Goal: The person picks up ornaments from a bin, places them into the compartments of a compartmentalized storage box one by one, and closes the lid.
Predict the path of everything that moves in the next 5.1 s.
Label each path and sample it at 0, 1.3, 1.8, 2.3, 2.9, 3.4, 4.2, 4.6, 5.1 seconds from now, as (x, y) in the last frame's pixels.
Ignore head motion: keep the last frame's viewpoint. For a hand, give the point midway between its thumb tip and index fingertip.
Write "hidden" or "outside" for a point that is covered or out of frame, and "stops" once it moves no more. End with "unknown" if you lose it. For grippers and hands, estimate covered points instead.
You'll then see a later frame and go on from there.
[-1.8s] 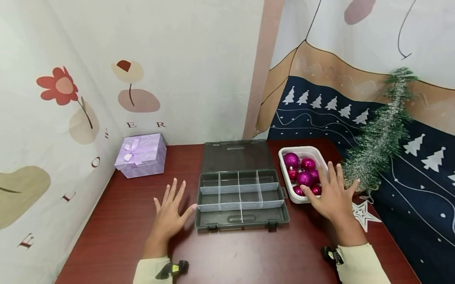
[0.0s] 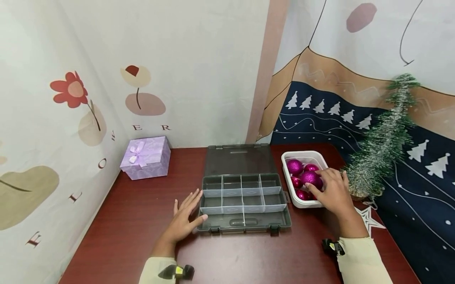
purple glitter ball ornament: (310, 180) (285, 164) (261, 164) (244, 165) (227, 167) (220, 172) (214, 179) (213, 181) (211, 185)
right hand: (307, 179) (282, 165) (255, 165) (238, 167) (221, 169) (213, 173) (207, 179) stops

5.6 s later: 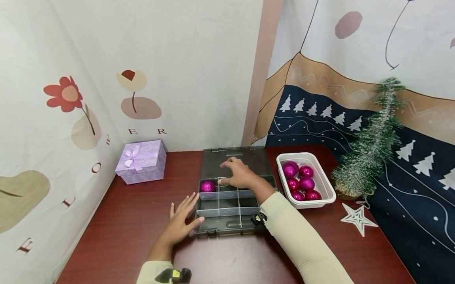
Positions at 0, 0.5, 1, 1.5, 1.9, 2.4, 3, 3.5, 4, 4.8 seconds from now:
purple glitter ball ornament: (291, 169) (291, 169) (291, 169) (291, 169) (290, 168) (289, 169) (290, 170) (292, 167) (290, 159) (266, 159)
right hand: (213, 174) (234, 168) (258, 165) (277, 165) (282, 166) (283, 168) (284, 168) (288, 165) (286, 156) (260, 157)

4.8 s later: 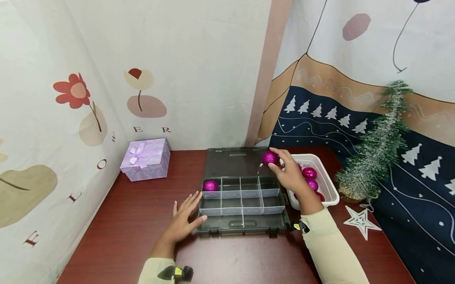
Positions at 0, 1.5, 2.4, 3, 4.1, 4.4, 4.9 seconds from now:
purple glitter ball ornament: (269, 159) (234, 175) (232, 183) stops
right hand: (263, 157) (226, 175) (225, 183) (227, 180) (266, 170) (278, 173) (292, 175)

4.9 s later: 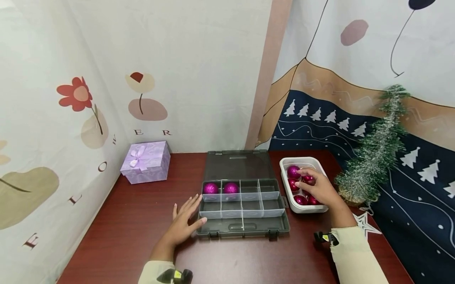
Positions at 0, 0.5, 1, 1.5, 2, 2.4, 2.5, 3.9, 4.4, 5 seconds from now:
purple glitter ball ornament: (310, 188) (310, 188) (308, 187) (308, 188) (309, 185) (307, 177) (306, 177) (262, 174) (256, 177) (251, 184)
right hand: (292, 178) (296, 182) (298, 186) (300, 187) (303, 184) (301, 176) (299, 175) (254, 175) (247, 177) (242, 184)

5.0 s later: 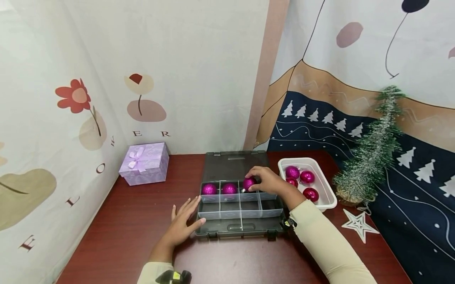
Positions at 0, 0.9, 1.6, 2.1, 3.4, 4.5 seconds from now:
right hand: (240, 185) (248, 182) (275, 172) (287, 169) (288, 170) (292, 169)

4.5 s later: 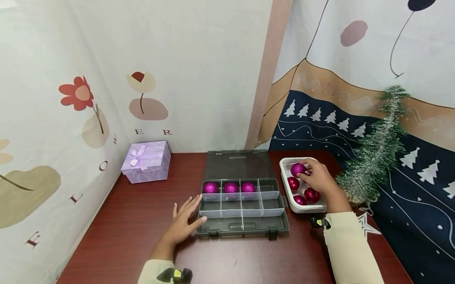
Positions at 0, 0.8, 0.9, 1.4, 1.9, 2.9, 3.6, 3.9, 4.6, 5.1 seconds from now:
purple glitter ball ornament: (298, 170) (290, 171) (288, 172) (275, 175) (270, 180) (267, 186) stops
right hand: (294, 169) (287, 172) (285, 172) (269, 175) (265, 180) (266, 182) (288, 178) (286, 182) (287, 185) (288, 179)

